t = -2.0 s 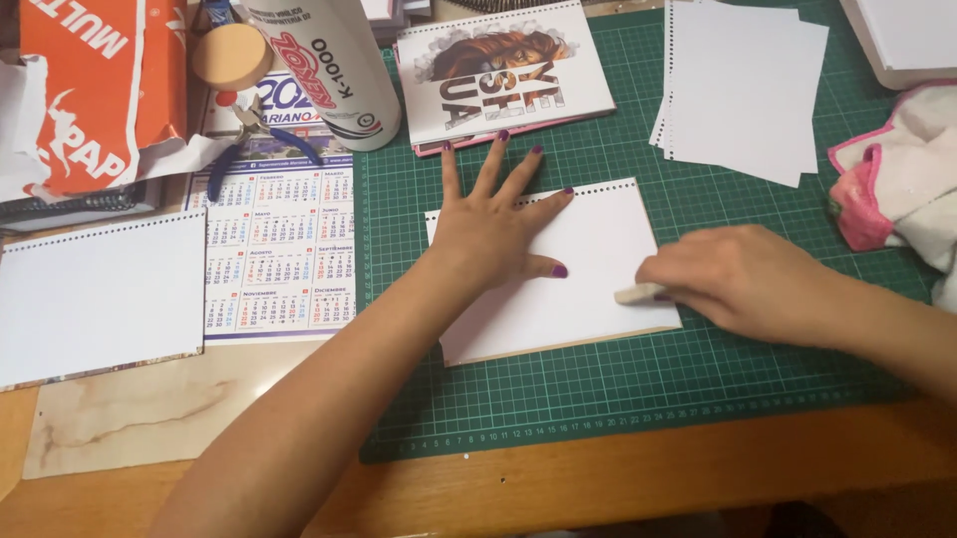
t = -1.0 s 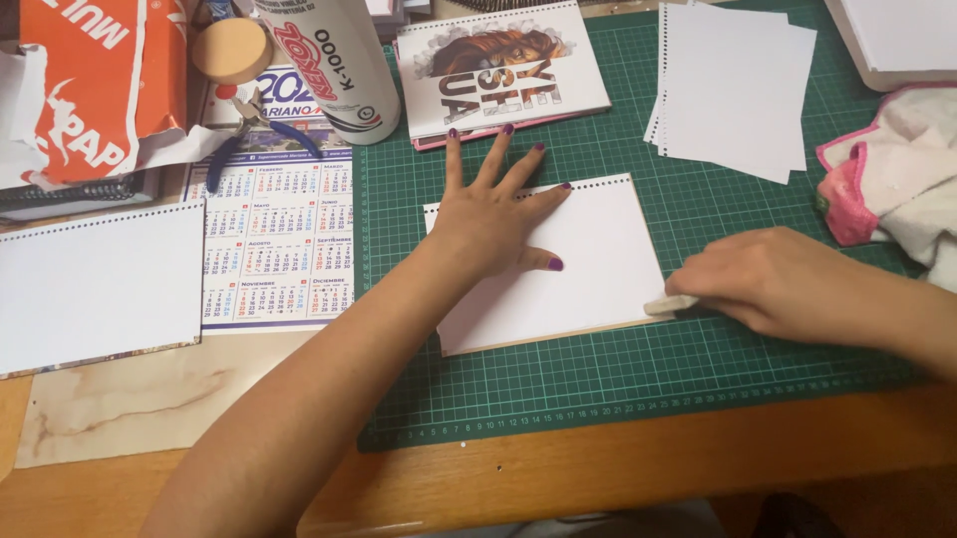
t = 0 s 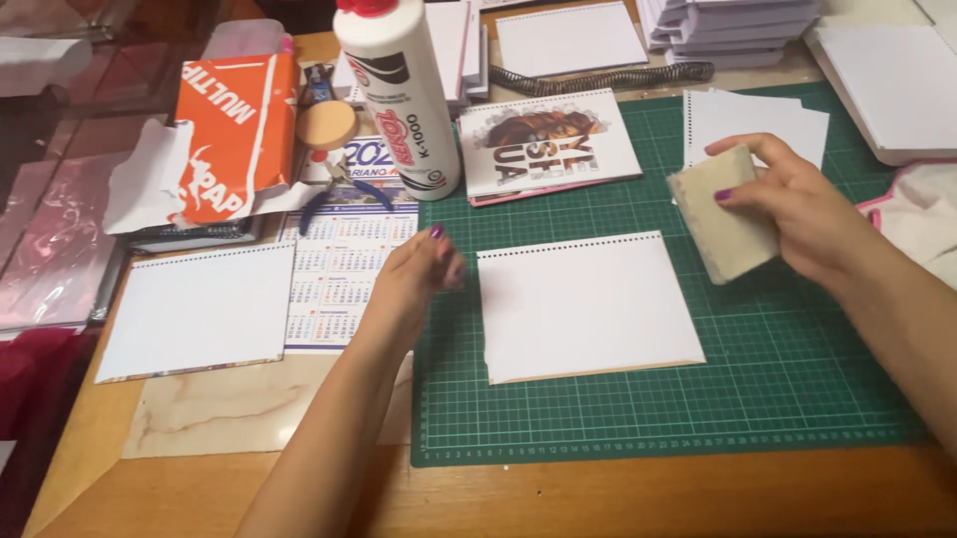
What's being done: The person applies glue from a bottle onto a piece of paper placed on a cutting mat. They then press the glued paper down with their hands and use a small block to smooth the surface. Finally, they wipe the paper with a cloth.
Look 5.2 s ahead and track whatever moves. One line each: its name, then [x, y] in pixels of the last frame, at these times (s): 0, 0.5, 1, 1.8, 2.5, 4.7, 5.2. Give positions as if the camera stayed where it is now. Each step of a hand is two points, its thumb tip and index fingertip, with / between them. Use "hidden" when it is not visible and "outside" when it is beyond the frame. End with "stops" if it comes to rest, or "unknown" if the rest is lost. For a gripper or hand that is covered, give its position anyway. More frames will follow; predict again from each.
small beige smoothing block: [724, 215] [677, 116] [656, 131] stops
white cloth with pink trim: [918, 217] [918, 217] [918, 217] [950, 282] outside outside outside
left hand: [440, 233]/[441, 262] [400, 261]/[407, 284] [421, 301]/[412, 271] [445, 280]/[457, 270] [730, 304]/[730, 255] outside outside
right hand: [723, 198]/[713, 154] [689, 105]/[699, 76] [673, 120]/[693, 64] [865, 285]/[838, 245] [884, 216]/[841, 189] unknown

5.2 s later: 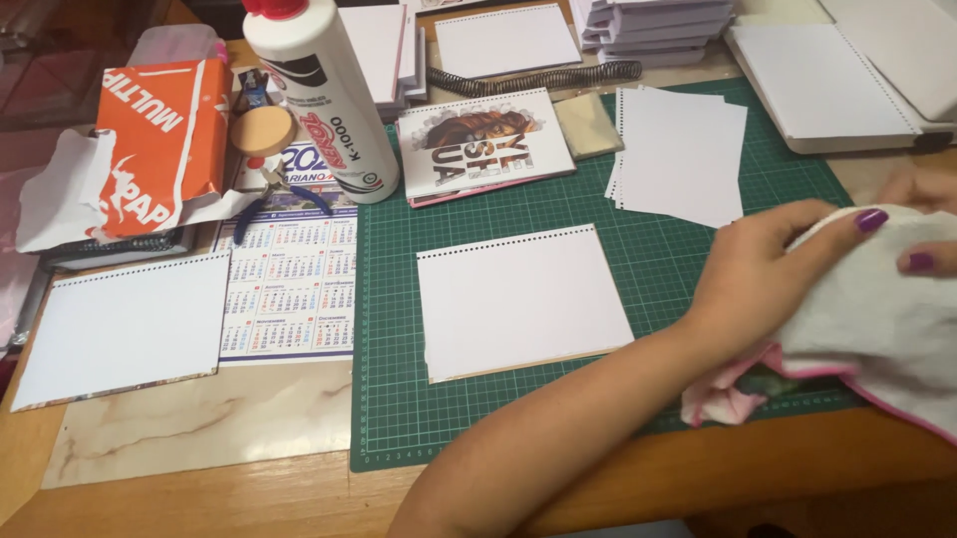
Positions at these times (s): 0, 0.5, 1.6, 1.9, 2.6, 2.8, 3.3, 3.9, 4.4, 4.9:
white cloth with pink trim: [867, 314] [879, 331] [780, 257] [793, 279] [777, 290] [793, 295] [774, 292] [717, 359] [688, 337] [802, 356]
left hand: [873, 231]/[871, 252] [851, 252]/[866, 257] [579, 307]/[579, 237] [577, 306]/[584, 235] [576, 308]/[585, 239] [576, 307]/[585, 238] [578, 309]/[585, 235] [539, 287]/[557, 252] [513, 314]/[537, 265] [513, 315]/[537, 265]

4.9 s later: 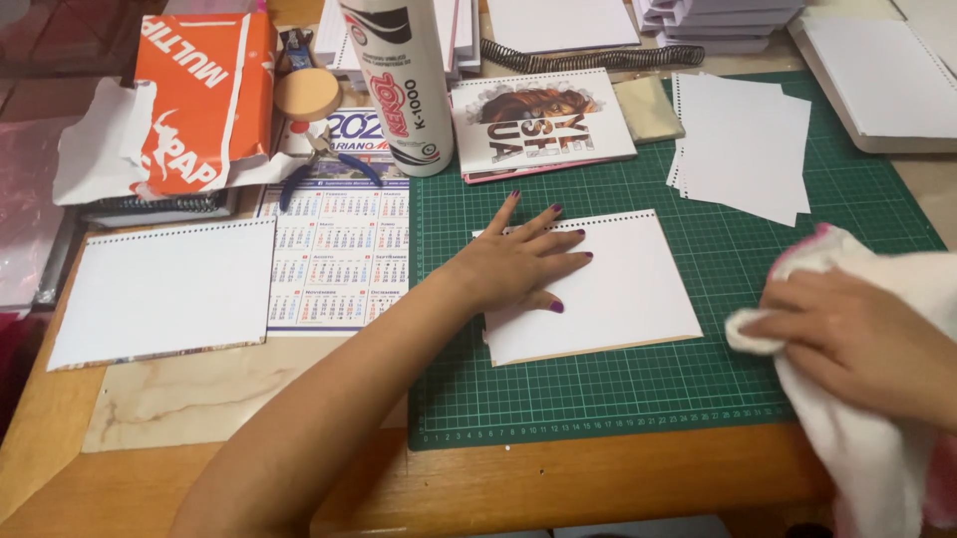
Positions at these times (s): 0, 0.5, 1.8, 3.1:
white cloth with pink trim: [875, 366] [840, 343] [661, 326] [608, 274]
left hand: [565, 306]/[590, 256] [565, 306]/[589, 257] [566, 303]/[587, 252] [630, 412]/[606, 341]
right hand: [778, 346]/[733, 336] [746, 353]/[700, 335] [588, 366]/[547, 351] [524, 310]/[488, 311]

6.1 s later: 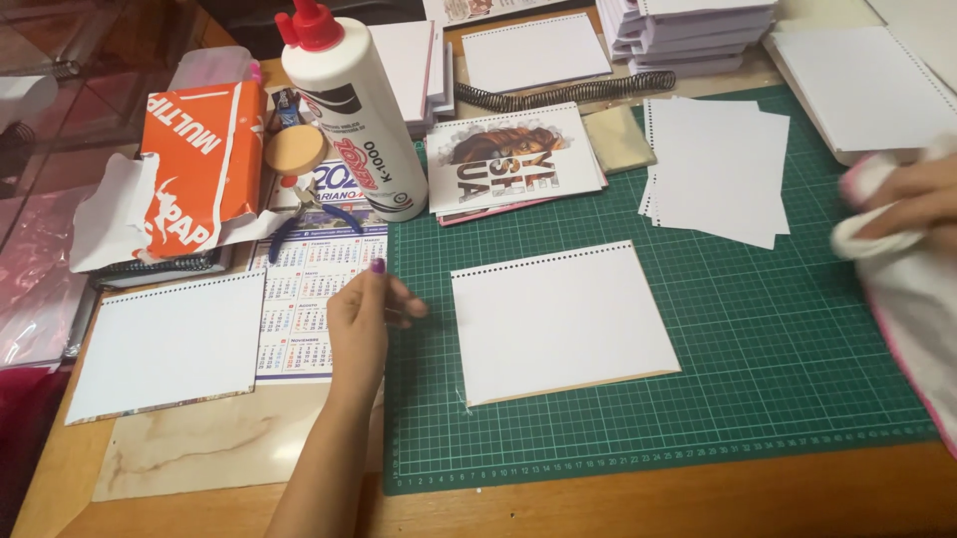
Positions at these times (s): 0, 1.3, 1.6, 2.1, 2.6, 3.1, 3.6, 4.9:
white cloth with pink trim: [912, 284] [791, 263] stops
white hole-punched paper-covered board: [561, 321] [574, 310] [589, 283] [407, 352] [210, 464] [151, 499] [138, 494] [138, 494]
left hand: [379, 265]/[410, 296] [459, 299]/[441, 254] [451, 298]/[417, 247] [290, 360]/[293, 326] [101, 482]/[99, 454] [53, 511]/[32, 500] [152, 467]/[111, 437] [487, 314]/[480, 274]
right hand: [878, 238]/[837, 244] [654, 265]/[654, 217] [663, 241]/[665, 175] [508, 303]/[498, 236] [298, 411]/[278, 371] [246, 465]/[215, 452] [250, 530]/[220, 477] [628, 325]/[600, 282]

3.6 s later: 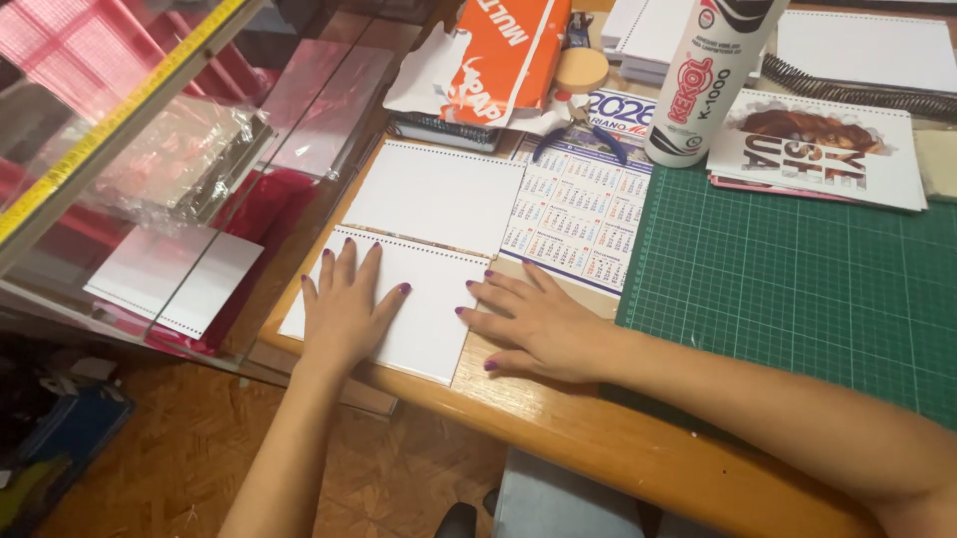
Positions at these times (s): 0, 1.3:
left hand: [405, 285]/[376, 249] [763, 282]/[760, 243]
right hand: [486, 367]/[463, 316] [920, 357]/[902, 302]

